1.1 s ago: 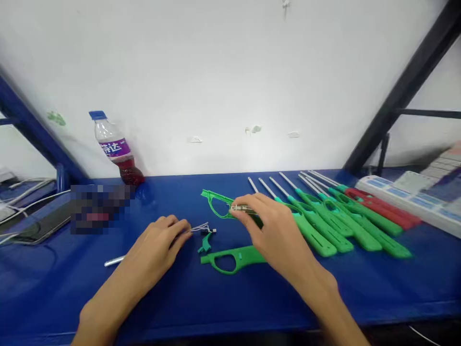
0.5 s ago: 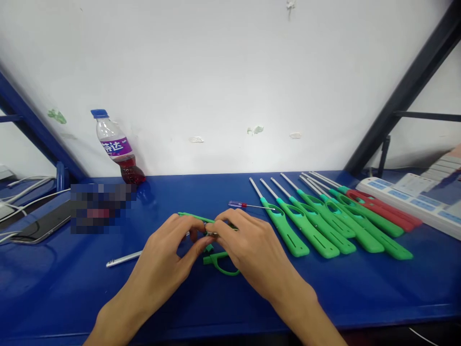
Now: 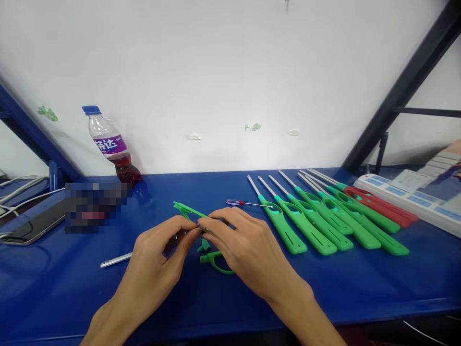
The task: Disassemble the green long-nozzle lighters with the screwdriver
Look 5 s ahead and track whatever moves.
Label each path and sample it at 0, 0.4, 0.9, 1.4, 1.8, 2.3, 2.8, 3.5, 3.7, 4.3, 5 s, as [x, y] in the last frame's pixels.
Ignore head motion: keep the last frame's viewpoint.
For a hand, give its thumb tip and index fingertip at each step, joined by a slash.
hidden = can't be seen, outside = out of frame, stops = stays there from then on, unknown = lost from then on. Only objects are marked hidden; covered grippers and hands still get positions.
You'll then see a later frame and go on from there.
open green lighter casing half: [196, 213] [195, 213] [227, 214] [223, 208] stops
metal lighter nozzle with wires: [128, 257] [130, 256] [120, 260] [126, 258] [136, 255] [135, 255] [130, 256] [123, 259] [120, 261] [112, 264] hidden
left hand: [198, 232]/[200, 237] [199, 232]/[202, 234] [186, 224]/[185, 233] [193, 227]/[191, 236] [202, 233]/[200, 241] [200, 233]/[196, 243] [198, 230]/[201, 221] [200, 231]/[200, 226] [201, 233]/[201, 228] [201, 237]/[196, 235] [196, 230]/[190, 227]
right hand: [207, 234]/[200, 224] [210, 233]/[199, 221] [239, 221]/[226, 203] [203, 233]/[199, 221] [220, 231]/[204, 228] [220, 231]/[202, 230] [213, 231]/[200, 224] [215, 229]/[201, 225] [213, 230]/[200, 221] [212, 234]/[200, 232] [211, 235]/[199, 232]

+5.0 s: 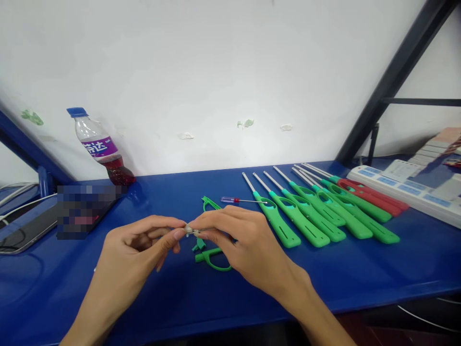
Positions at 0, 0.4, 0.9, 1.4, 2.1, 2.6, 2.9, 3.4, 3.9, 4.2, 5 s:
clear lighter fuel tank: [195, 231] [195, 229] [196, 234] [203, 227] [215, 226] [218, 227] [219, 227] [219, 229] [218, 233] [211, 237] [206, 237]
metal lighter nozzle with wires: hidden hidden [101, 267] [144, 250] [134, 254] [131, 256] [130, 256] [129, 256] [120, 261] [115, 264] [112, 265]
left hand: [187, 230]/[182, 227] [185, 230]/[179, 227] [191, 234]/[186, 234] [186, 226]/[183, 226] [196, 241]/[201, 243] [190, 237]/[194, 236] [191, 240]/[193, 240] [192, 238]/[194, 240] [185, 227]/[188, 219] [191, 227]/[194, 228] [195, 232]/[193, 229]
right hand: [201, 234]/[189, 232] [199, 233]/[184, 231] [192, 240]/[181, 228] [203, 231]/[193, 225] [203, 225]/[204, 220] [203, 223]/[209, 219] [204, 223]/[213, 223] [205, 223]/[214, 227] [204, 228]/[211, 231] [197, 236]/[204, 232] [195, 240]/[195, 227]

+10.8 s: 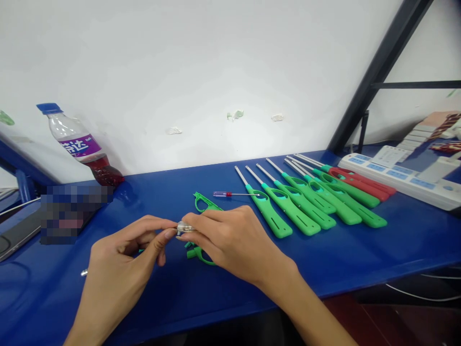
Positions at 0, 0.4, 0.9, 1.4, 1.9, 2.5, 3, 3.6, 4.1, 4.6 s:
right hand: [181, 236]/[186, 226] [180, 237]/[187, 227] [181, 232]/[187, 226] [179, 235]/[187, 227] [179, 235]/[194, 230] [176, 234]/[192, 231] [173, 243]/[193, 231] [171, 243]/[196, 231] stops

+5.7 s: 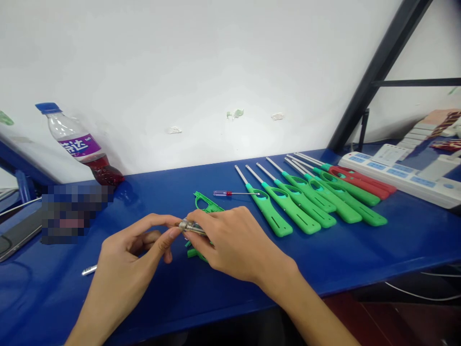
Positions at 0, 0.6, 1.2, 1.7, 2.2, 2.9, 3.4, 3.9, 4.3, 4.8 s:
open green lighter casing half: [210, 204] [210, 204] [210, 204] [210, 204] [210, 204] [210, 204] [210, 204] [210, 204] [217, 210] [218, 212]
clear lighter fuel tank: [193, 228] [193, 228] [193, 229] [193, 230] [190, 233] [176, 234] [194, 259] stops
metal lighter nozzle with wires: [93, 269] [95, 268] [97, 268] [99, 267] [99, 268] [92, 270] [126, 252] stops
left hand: [183, 229]/[178, 225] [182, 230]/[178, 225] [183, 230]/[178, 225] [183, 227]/[179, 224] [185, 231]/[181, 223] [172, 222]/[170, 227] [190, 236]/[183, 253] [195, 235]/[191, 240] stops
right hand: [187, 233]/[194, 230] [187, 233]/[194, 230] [187, 234]/[193, 230] [186, 235]/[195, 233] [182, 241]/[190, 234] [174, 243]/[197, 238] [186, 222]/[204, 234] [220, 214]/[221, 196] [225, 211]/[225, 201] [240, 209]/[237, 207]

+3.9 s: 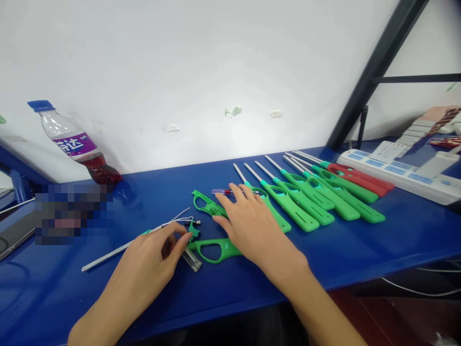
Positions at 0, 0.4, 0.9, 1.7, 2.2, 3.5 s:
green long-nozzle lighter: [264, 197] [264, 197] [264, 197] [250, 189] [257, 180] [207, 227]
left hand: [192, 234]/[188, 239] [191, 234]/[188, 237] [190, 235]/[189, 237] [192, 235]/[188, 236] [189, 232]/[185, 234] [178, 239]/[188, 221]
right hand: [218, 213]/[218, 195] [223, 209]/[223, 200] [238, 207]/[235, 205] [261, 207]/[250, 195] [267, 192]/[253, 173] [219, 195]/[243, 222]

